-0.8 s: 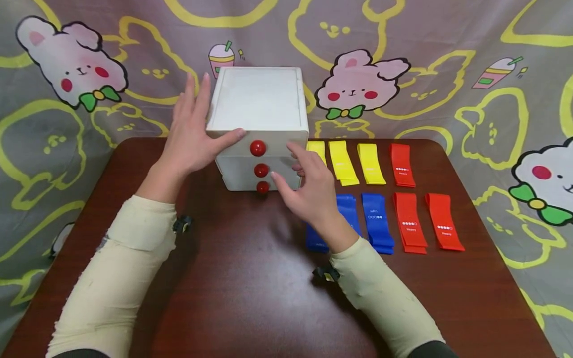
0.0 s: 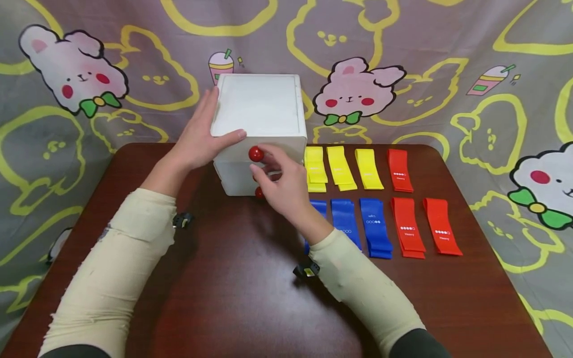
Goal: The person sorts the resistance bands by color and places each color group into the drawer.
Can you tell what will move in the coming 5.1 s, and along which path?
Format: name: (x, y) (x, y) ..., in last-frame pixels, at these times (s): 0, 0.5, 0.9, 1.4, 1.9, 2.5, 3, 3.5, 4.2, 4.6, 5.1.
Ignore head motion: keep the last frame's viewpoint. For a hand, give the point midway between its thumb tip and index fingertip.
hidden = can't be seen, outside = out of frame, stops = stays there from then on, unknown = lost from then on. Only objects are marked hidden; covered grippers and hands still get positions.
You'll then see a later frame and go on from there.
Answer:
white drawer with red knob: (256, 148) (255, 148) (256, 152) (255, 157) (256, 163) (255, 173) (254, 182) stops
right hand: (253, 157) (253, 154) (253, 157) (252, 166) (253, 174) (253, 189) (253, 204) (257, 210) (296, 230) (318, 206) (319, 195)

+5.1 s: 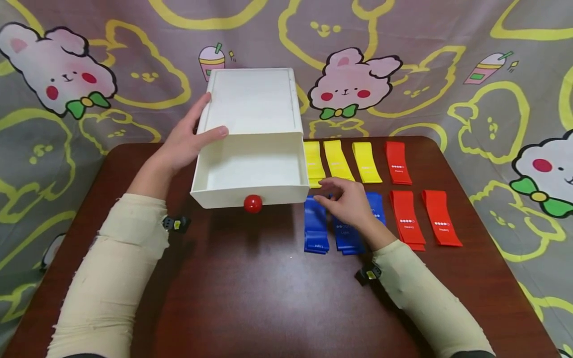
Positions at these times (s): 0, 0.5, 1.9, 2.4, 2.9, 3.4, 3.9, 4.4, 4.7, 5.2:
blue resistance band: (315, 225) (316, 226) (317, 225) (321, 202) (337, 170) (348, 132) (311, 125) (244, 145) (221, 159) (245, 167)
right hand: (317, 191) (313, 196) (327, 206) (337, 193) (359, 159) (376, 114) (337, 97) (250, 129) (232, 140) (249, 149)

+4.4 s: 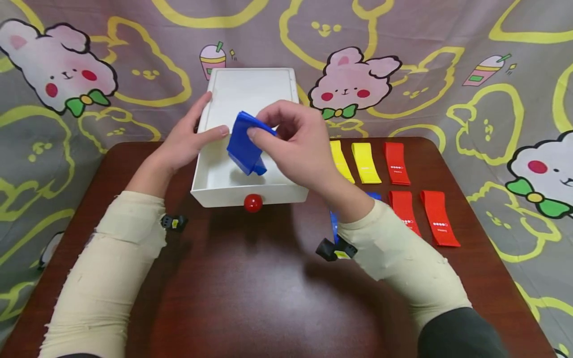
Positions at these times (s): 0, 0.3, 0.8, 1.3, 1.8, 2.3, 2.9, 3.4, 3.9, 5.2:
blue resistance band: (246, 143) (222, 157) (248, 164) (260, 169) (264, 171) stops
blue resistance band: (336, 227) (336, 227) (336, 227) (336, 227) (336, 227) (336, 227) (336, 227) (336, 227) (336, 227) (343, 215)
right hand: (252, 127) (234, 137) (250, 147) (266, 155) (278, 157) (294, 154) (324, 165) (335, 187) (341, 195) (347, 196)

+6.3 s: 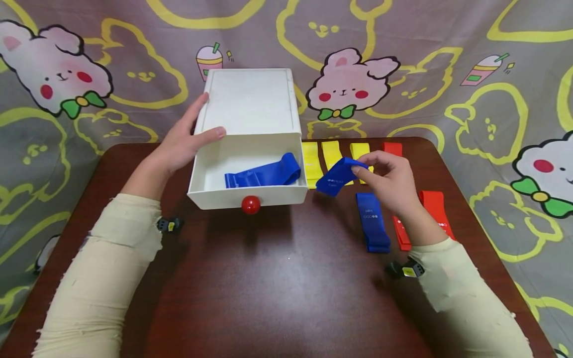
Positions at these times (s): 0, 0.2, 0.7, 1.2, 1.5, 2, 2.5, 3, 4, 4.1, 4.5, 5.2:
blue resistance band: (338, 176) (340, 169) (341, 139) (319, 120) (270, 120) (212, 153) (236, 160) (251, 167) (256, 170) stops
right hand: (355, 165) (360, 155) (364, 122) (338, 93) (292, 96) (219, 127) (245, 138) (268, 146) (296, 141) (303, 141) (330, 154) (349, 171)

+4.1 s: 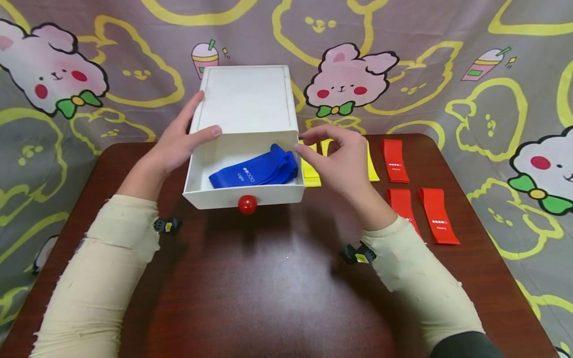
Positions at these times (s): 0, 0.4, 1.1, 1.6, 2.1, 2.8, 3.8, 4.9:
blue resistance band: (362, 202) (362, 202) (362, 202) (362, 202) (362, 202) (371, 221) (362, 203) (347, 133)
right hand: (300, 140) (328, 152) (348, 170) (358, 182) (365, 190) (369, 198) (377, 185) (372, 116)

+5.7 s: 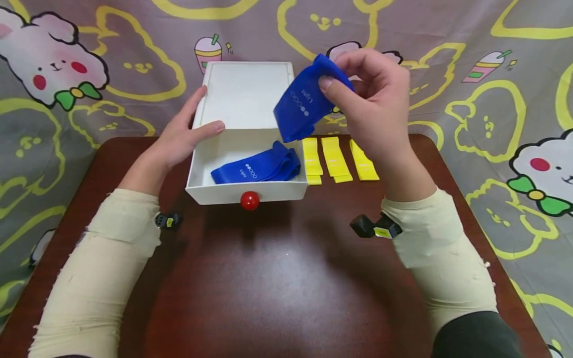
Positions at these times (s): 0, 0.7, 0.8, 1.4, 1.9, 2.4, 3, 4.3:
blue resistance band: (307, 99) (218, 150) (222, 155) (244, 160) (255, 163) stops
right hand: (326, 74) (228, 127) (231, 133) (259, 143) (275, 143) (290, 147) (324, 153) (338, 202)

